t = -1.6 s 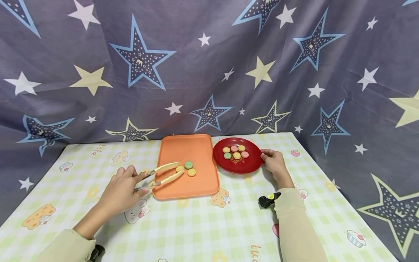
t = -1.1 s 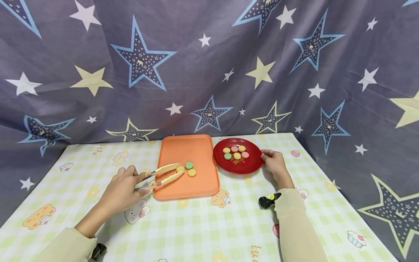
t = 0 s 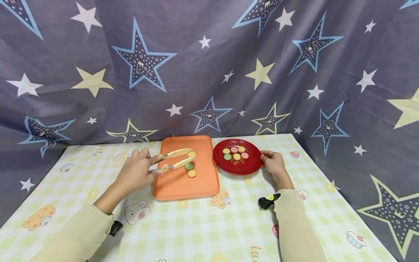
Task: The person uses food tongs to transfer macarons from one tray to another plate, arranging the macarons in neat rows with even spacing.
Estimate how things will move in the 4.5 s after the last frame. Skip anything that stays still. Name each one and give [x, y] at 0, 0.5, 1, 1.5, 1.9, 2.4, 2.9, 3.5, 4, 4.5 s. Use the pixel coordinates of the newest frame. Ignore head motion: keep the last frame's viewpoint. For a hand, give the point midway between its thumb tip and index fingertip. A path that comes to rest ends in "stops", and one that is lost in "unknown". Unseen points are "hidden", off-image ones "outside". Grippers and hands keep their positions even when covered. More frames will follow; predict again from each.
yellow food tongs: [166, 162] [180, 159] [195, 159] [204, 160] [208, 160] [209, 160] [209, 158] [200, 155] [183, 159] [167, 162]
yellow macaron: [192, 154] [206, 153] [221, 154] [229, 158] [230, 160] [230, 162] stops
left hand: [156, 164] [171, 161] [188, 161] [196, 162] [198, 165] [198, 165] [198, 166] [192, 159] [175, 161] [160, 163]

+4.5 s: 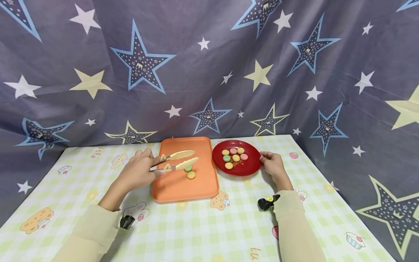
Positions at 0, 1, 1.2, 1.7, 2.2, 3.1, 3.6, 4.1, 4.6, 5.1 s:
yellow food tongs: [166, 163] [159, 169] [159, 170] [158, 170] [159, 171] [159, 171] [158, 170] [161, 165] [172, 162] [187, 159]
green macaron: [188, 168] [188, 168] [188, 168] [188, 168] [188, 168] [188, 166] [186, 165] [188, 160] [200, 159] [215, 157]
left hand: [159, 165] [151, 169] [150, 169] [149, 171] [151, 171] [151, 171] [150, 170] [152, 167] [164, 163] [180, 162]

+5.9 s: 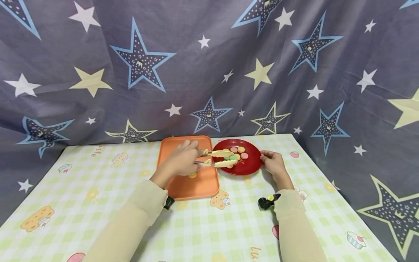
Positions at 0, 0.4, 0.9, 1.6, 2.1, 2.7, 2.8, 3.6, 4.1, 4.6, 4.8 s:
yellow food tongs: [208, 158] [214, 159] [218, 159] [217, 160] [218, 159] [210, 158] [207, 158] [169, 169] [162, 176] stops
left hand: [199, 161] [206, 162] [209, 163] [208, 163] [208, 164] [199, 163] [197, 163] [162, 172] [155, 178] [155, 182] [154, 182]

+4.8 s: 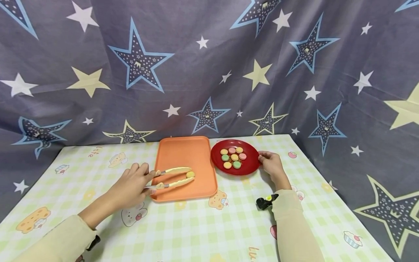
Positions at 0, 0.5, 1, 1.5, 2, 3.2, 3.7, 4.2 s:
yellow food tongs: [160, 180] [160, 180] [162, 177] [171, 166] [185, 159] [217, 159] [224, 160] [224, 160]
yellow macaron: [191, 175] [190, 175] [191, 173] [201, 162] [214, 157] [243, 159] [247, 162] [247, 163]
left hand: [152, 182] [152, 182] [155, 179] [164, 169] [177, 162] [209, 163] [214, 165] [216, 166]

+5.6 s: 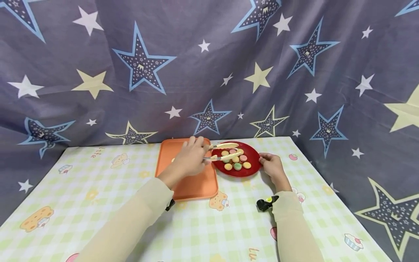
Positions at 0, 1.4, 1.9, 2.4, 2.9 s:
yellow food tongs: [212, 154] [139, 151] [135, 156] stops
left hand: [205, 157] [135, 153] [131, 163] stops

